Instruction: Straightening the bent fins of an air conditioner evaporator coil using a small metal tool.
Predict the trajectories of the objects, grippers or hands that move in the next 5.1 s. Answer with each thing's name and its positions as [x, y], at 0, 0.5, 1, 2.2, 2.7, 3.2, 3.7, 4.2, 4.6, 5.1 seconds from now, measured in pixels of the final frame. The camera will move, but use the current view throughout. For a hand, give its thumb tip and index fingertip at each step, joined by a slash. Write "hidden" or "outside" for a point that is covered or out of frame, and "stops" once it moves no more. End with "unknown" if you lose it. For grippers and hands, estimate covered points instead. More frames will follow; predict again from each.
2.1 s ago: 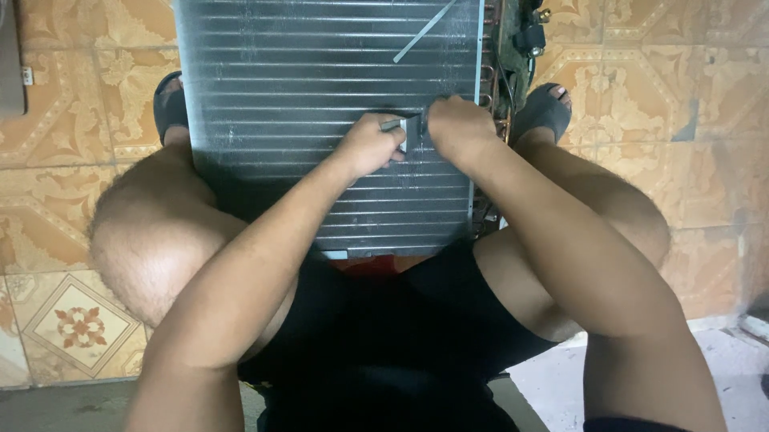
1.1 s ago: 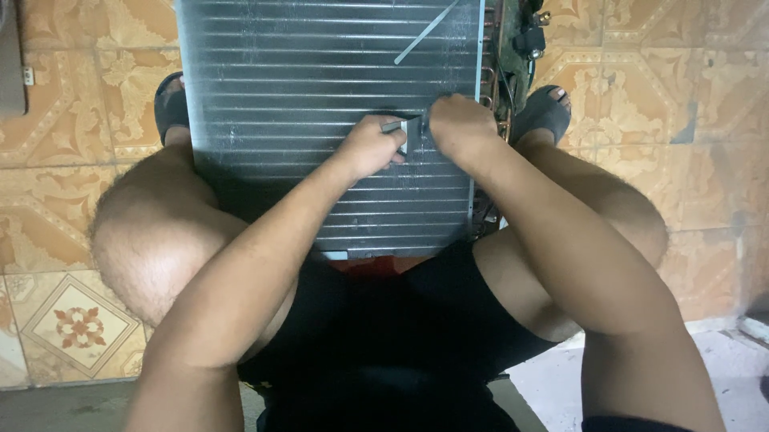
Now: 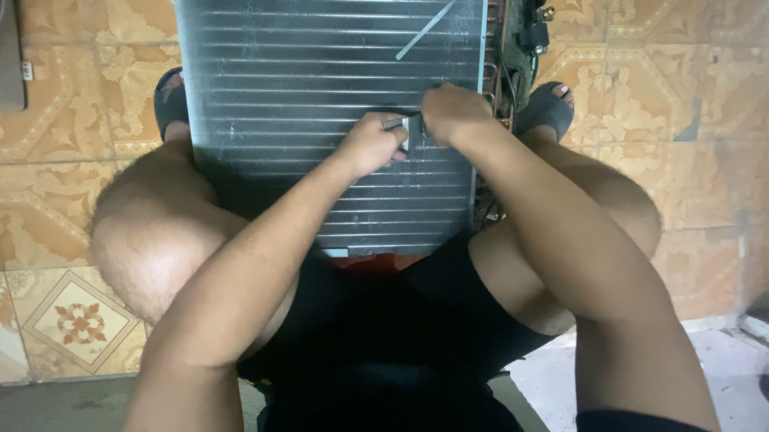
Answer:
left hand: [407, 131]/[411, 124] [408, 129]/[411, 124] [407, 131]/[412, 124] [405, 131]/[410, 119] [401, 123]/[410, 106] stops
right hand: [442, 125]/[443, 135] [436, 108]/[444, 126] [449, 120]/[452, 131] [448, 122]/[451, 120] [451, 119]/[449, 117] [449, 112]/[451, 111] [447, 111]/[448, 115] [447, 125]/[441, 103] [442, 114]/[447, 117] [442, 131]/[448, 143]

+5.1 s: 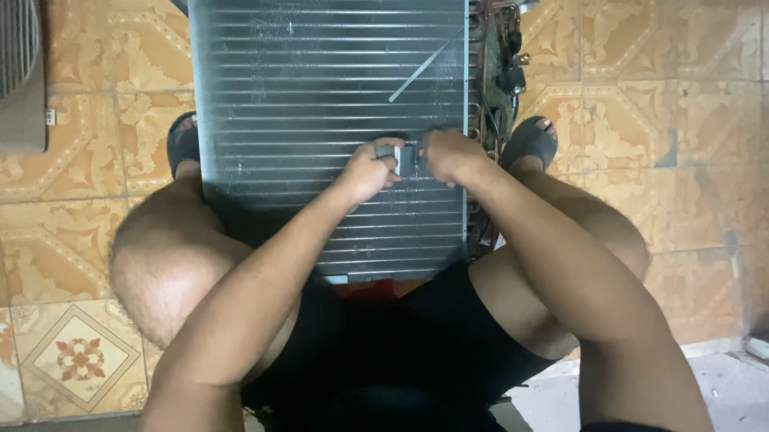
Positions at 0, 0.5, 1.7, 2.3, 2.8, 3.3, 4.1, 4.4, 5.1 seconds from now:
metal fin comb with grey handle: [396, 157] [399, 165] [400, 182] [399, 190] [400, 194] [403, 189] stops
small thin metal pick: [418, 148] [420, 155] [419, 172] [418, 179] [416, 183] [419, 182] [417, 175] [418, 175] [420, 166]
left hand: [395, 162]/[403, 144] [395, 169]/[406, 153] [400, 184]/[411, 167] [400, 191]/[408, 177] [400, 197]/[409, 183] [404, 191]/[412, 180] [403, 187]/[411, 174] [406, 188]/[411, 171] [400, 187]/[407, 182]
right hand: [432, 164]/[438, 175] [427, 175]/[431, 181] [435, 187]/[443, 201] [434, 197]/[438, 204] [438, 196]/[439, 204] [441, 193]/[440, 200] [431, 192]/[439, 198] [425, 196]/[430, 201] [434, 170]/[441, 173]

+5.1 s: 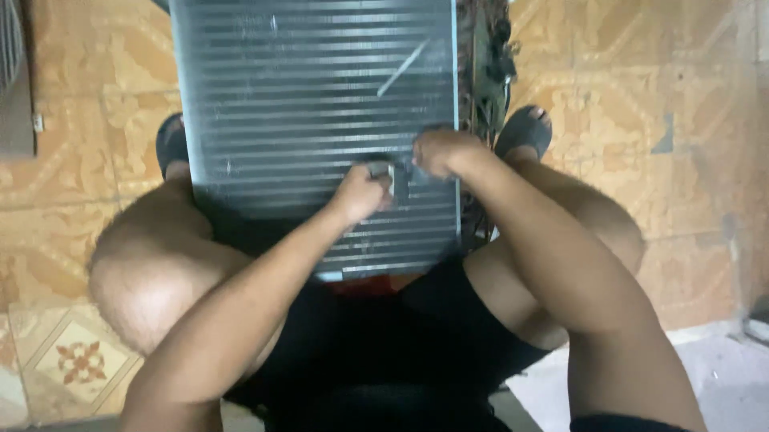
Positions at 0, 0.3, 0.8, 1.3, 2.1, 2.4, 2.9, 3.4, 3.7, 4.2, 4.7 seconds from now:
metal fin comb with grey handle: [390, 178] [390, 178] [388, 168] [387, 166] [386, 164] [386, 164] [388, 163] [388, 163] stops
left hand: [391, 180]/[398, 175] [389, 179]/[399, 177] [389, 168]/[398, 166] [389, 166]/[396, 161] [387, 163]/[391, 159] [389, 161]/[394, 159] [390, 162]/[395, 157] [385, 162]/[394, 157] [387, 158]/[394, 154] stops
right hand: [424, 162]/[432, 164] [421, 158]/[427, 166] [432, 164]/[432, 171] [433, 164]/[434, 171] [433, 165]/[434, 171] [435, 165]/[435, 171] [433, 167]/[431, 173] [434, 162]/[434, 167] [430, 163]/[428, 163] [428, 150]/[429, 156] [419, 142]/[425, 152]

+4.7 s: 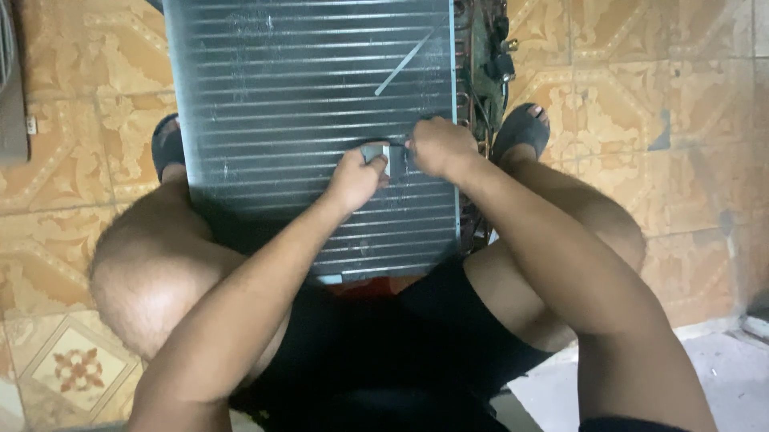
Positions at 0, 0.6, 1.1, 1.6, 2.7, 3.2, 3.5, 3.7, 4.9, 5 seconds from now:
right hand: [416, 143]/[422, 153] [417, 154]/[424, 161] [409, 147]/[416, 159] [415, 149]/[425, 159] [421, 149]/[425, 156] [418, 146]/[422, 151] [422, 152]/[425, 156] [428, 157]/[428, 163] stops

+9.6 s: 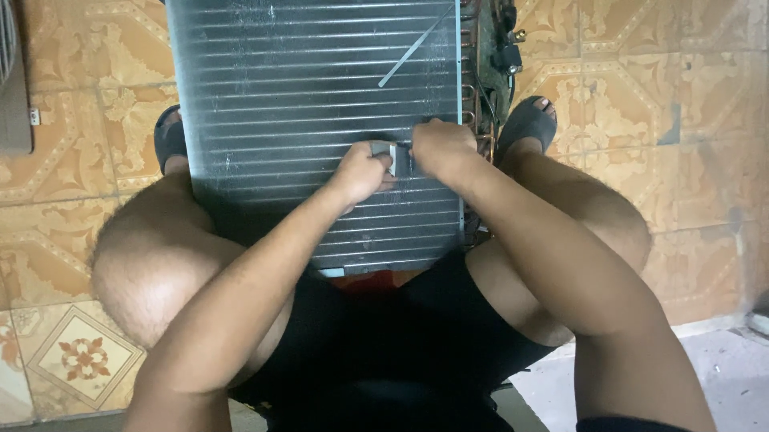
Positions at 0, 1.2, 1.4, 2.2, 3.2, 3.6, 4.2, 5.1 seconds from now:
right hand: [427, 147]/[428, 157] [430, 150]/[430, 155] [433, 153]/[431, 158] [428, 152]/[429, 161] [429, 158]/[435, 165] [428, 158]/[431, 165] [424, 168]/[422, 171] [428, 160]/[426, 169]

